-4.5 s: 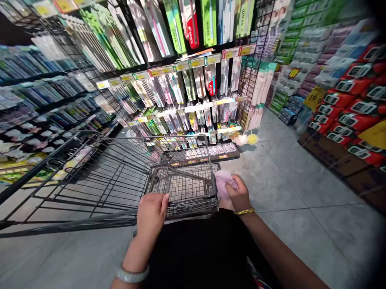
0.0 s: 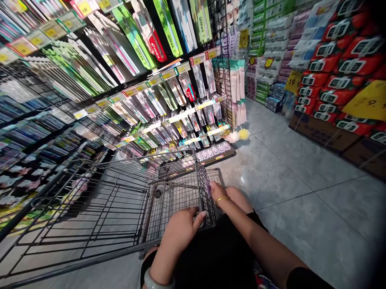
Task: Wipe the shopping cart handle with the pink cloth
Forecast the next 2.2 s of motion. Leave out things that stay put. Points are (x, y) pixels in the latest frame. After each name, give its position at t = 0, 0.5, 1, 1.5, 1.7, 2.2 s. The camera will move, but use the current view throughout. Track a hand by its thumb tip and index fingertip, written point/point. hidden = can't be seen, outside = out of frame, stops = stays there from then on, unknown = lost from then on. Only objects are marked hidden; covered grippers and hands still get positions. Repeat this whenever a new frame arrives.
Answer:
pink cloth: (210, 188) (210, 194) (213, 209) (192, 187) (189, 168) (193, 173)
left hand: (205, 212)/(199, 218) (205, 212)/(201, 213) (204, 214)/(198, 214) (208, 228)/(197, 226) stops
right hand: (212, 186)/(208, 184) (212, 198)/(208, 195) (213, 211)/(208, 205) (196, 200)/(191, 200) (192, 176)/(191, 177) (191, 179)/(194, 179)

